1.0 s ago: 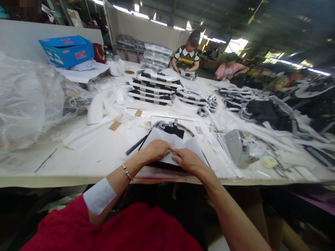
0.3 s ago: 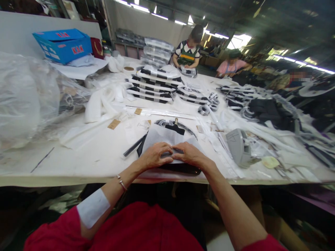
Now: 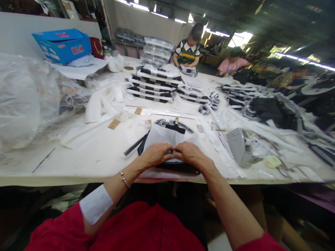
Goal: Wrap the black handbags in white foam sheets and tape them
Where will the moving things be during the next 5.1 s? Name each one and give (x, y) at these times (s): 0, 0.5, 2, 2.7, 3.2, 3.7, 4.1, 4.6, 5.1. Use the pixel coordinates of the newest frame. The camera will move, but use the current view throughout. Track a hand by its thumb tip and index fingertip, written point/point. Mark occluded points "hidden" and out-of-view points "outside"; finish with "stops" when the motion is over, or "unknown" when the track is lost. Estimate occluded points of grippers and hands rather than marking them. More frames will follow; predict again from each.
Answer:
white foam sheet: (172, 141) (173, 143) (169, 151) (171, 151) (173, 152) (172, 152) (172, 153) (169, 155) (170, 156)
left hand: (175, 156)/(173, 152) (174, 158)/(171, 156) (166, 142)/(167, 138) (169, 140)/(169, 141) (171, 138)/(170, 140) (171, 138)/(170, 140) (167, 138)/(168, 138) (157, 135)/(162, 132) (158, 136)/(163, 133)
right hand: (172, 154)/(173, 153) (174, 157)/(171, 152) (171, 146)/(169, 138) (173, 142)/(171, 138) (175, 137)/(175, 141) (176, 135)/(186, 126) (178, 136)/(180, 130) (177, 150)/(168, 149) (177, 153)/(167, 151)

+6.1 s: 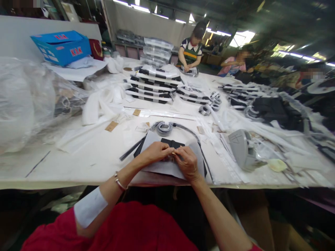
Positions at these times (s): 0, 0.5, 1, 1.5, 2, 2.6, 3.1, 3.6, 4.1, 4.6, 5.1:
left hand: (174, 151)/(169, 157) (170, 158)/(170, 157) (167, 161)/(170, 155) (168, 158)/(169, 155) (169, 154)/(169, 154) (168, 158)/(170, 153) (167, 154)/(170, 150) (166, 153)/(167, 150) (166, 151)/(167, 150) (167, 153)/(168, 152) (166, 158)/(167, 153)
right hand: (175, 152)/(173, 153) (174, 156)/(170, 154) (174, 154)/(173, 153) (174, 152)/(173, 151) (175, 153)/(173, 152) (172, 151)/(172, 156) (171, 153)/(169, 155) (169, 157)/(168, 159) (168, 154)/(169, 157) (170, 149)/(169, 151) (171, 148)/(170, 149)

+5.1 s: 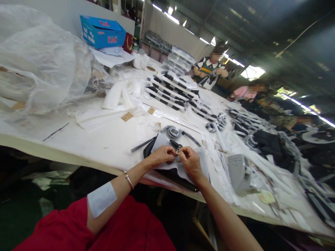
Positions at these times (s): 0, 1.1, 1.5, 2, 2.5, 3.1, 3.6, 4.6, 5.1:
left hand: (175, 160)/(176, 156) (175, 158)/(175, 158) (176, 158)/(176, 159) (179, 160)/(176, 161) (178, 162)/(176, 162) (177, 174)/(177, 172) (170, 169)/(170, 171) (170, 174)/(177, 172) (169, 174)/(176, 173)
right hand: (181, 153)/(179, 154) (222, 175)/(216, 177) (220, 221)/(219, 216) (202, 169)/(198, 165) (182, 158)/(176, 154) (179, 165)/(175, 165) (179, 170)/(173, 170) (178, 166)/(177, 164) (177, 163)/(178, 164)

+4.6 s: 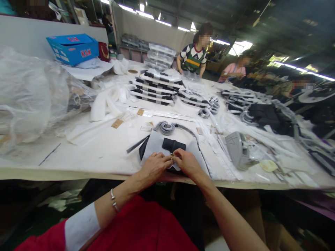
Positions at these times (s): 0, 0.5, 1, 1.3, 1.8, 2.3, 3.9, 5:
black handbag: (172, 152) (172, 152) (173, 153) (172, 154) (172, 153) (174, 152) (168, 147) (170, 145)
left hand: (167, 168)/(173, 164) (165, 168)/(172, 165) (166, 166)/(171, 166) (164, 167)/(173, 166) (161, 170)/(167, 162) (155, 152)/(164, 153) (161, 160)/(174, 151) (165, 154)/(175, 149)
right hand: (173, 158)/(172, 157) (172, 156)/(174, 157) (172, 157)/(174, 161) (172, 156)/(174, 159) (172, 157)/(172, 158) (186, 162)/(184, 155) (185, 144)/(183, 142) (178, 160)/(179, 145)

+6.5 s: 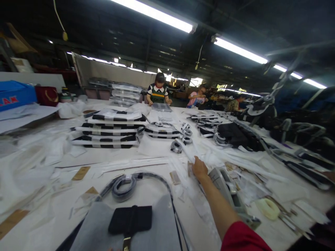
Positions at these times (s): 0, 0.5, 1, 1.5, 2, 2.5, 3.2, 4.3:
black handbag: (128, 227) (128, 227) (129, 235) (130, 246) outside outside outside (132, 227)
long white foam strip: (192, 158) (182, 198) outside outside outside outside outside outside
right hand: (194, 163)/(194, 158) (211, 230)/(203, 210) outside outside outside outside outside outside/(144, 236)

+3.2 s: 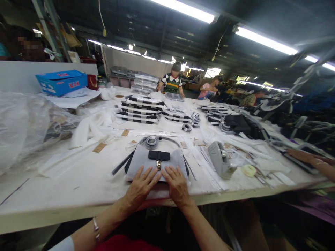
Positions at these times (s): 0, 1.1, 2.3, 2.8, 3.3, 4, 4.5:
black handbag: (158, 162) (160, 155) (156, 154) stops
long white foam strip: (158, 191) (162, 165) (158, 167) (158, 171) (157, 166) stops
left hand: (150, 181)/(161, 174) (153, 167)/(163, 161) (153, 168)/(164, 161) (152, 167)/(159, 163) stops
right hand: (171, 179)/(162, 170) (170, 166)/(167, 158) (163, 166)/(161, 162) (180, 173)/(177, 165) (223, 179)/(222, 180) (223, 178)/(221, 179) (226, 179)/(225, 180)

